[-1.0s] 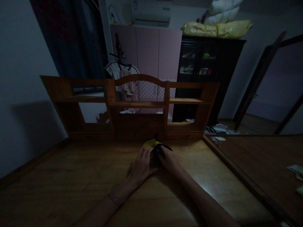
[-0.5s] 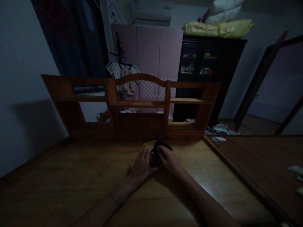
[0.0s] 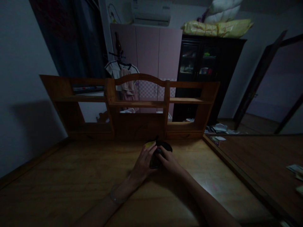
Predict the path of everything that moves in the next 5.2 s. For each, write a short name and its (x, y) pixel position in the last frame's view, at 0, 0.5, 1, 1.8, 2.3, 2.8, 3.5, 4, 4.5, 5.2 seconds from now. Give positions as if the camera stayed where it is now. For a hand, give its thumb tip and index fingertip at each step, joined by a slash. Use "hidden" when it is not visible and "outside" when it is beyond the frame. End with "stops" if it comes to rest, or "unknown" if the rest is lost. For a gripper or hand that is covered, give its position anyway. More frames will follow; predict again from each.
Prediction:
right hand: (158, 154)/(156, 149) (159, 153)/(158, 147) (159, 152)/(157, 148) (159, 151)/(159, 149) (160, 149)/(158, 148) (162, 147)/(162, 149) (165, 145)/(164, 147) (160, 150)/(158, 149) (163, 147)/(162, 150) (166, 144)/(165, 147)

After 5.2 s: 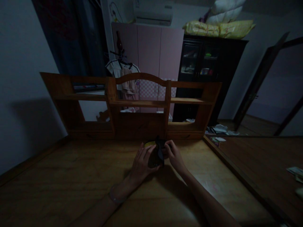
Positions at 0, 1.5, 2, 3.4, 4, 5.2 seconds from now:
left hand: (159, 164)/(156, 146) (161, 168)/(160, 149) (160, 170)/(161, 149) (158, 164)/(155, 147) (156, 164)/(154, 146) (156, 163)/(153, 145)
right hand: (167, 145)/(165, 147) (158, 155)/(156, 147) (161, 155)/(157, 152) (158, 152)/(159, 152) (159, 153)/(157, 149) (158, 156)/(155, 148)

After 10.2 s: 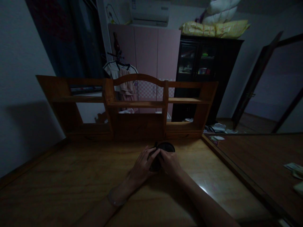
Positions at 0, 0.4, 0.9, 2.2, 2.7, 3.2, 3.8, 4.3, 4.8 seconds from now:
left hand: (158, 168)/(159, 151) (157, 166)/(157, 149) (157, 166)/(157, 148) (157, 165)/(152, 145) (157, 168)/(157, 149) (158, 170)/(157, 150) (159, 169)/(157, 151) (157, 166)/(154, 149) (159, 166)/(154, 149)
right hand: (159, 155)/(157, 154) (159, 156)/(154, 152) (159, 155)/(154, 150) (157, 154)/(155, 147) (157, 157)/(155, 147) (158, 157)/(154, 152) (158, 158)/(155, 151) (157, 156)/(158, 157) (156, 154)/(159, 143)

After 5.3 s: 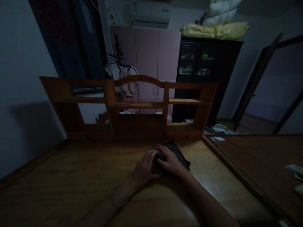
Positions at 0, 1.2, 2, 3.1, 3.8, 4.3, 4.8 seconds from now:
gray and yellow cleaning cloth: (171, 154) (161, 153) (163, 154) stops
small round glass jar: (156, 165) (151, 157) (154, 160) (156, 163) stops
left hand: (160, 172)/(158, 152) (155, 161)/(150, 144) (158, 165)/(154, 147) (159, 168)/(159, 151) (159, 166)/(158, 149) stops
right hand: (158, 160)/(155, 148) (158, 157)/(156, 154) (157, 158)/(155, 150) (158, 157)/(155, 153) (160, 155)/(160, 157) stops

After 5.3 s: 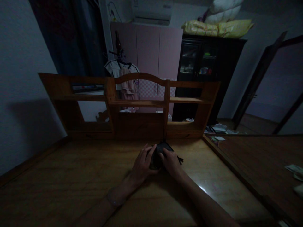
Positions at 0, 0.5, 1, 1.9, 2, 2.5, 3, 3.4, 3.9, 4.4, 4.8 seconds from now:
left hand: (158, 167)/(155, 147) (157, 165)/(155, 149) (157, 168)/(158, 151) (152, 156)/(152, 143) (149, 156)/(153, 145) (148, 156)/(151, 142) (154, 158)/(152, 149) (151, 158)/(150, 144) (149, 158)/(150, 150) (149, 157)/(150, 150) (150, 159)/(150, 152)
right hand: (160, 153)/(160, 156) (158, 154)/(158, 155) (158, 157)/(156, 147) (160, 155)/(156, 147) (159, 156)/(154, 148) (163, 153)/(158, 145) (163, 153)/(159, 147) (161, 155)/(160, 150) (159, 154)/(161, 145) (159, 157)/(157, 149) (159, 159)/(155, 149)

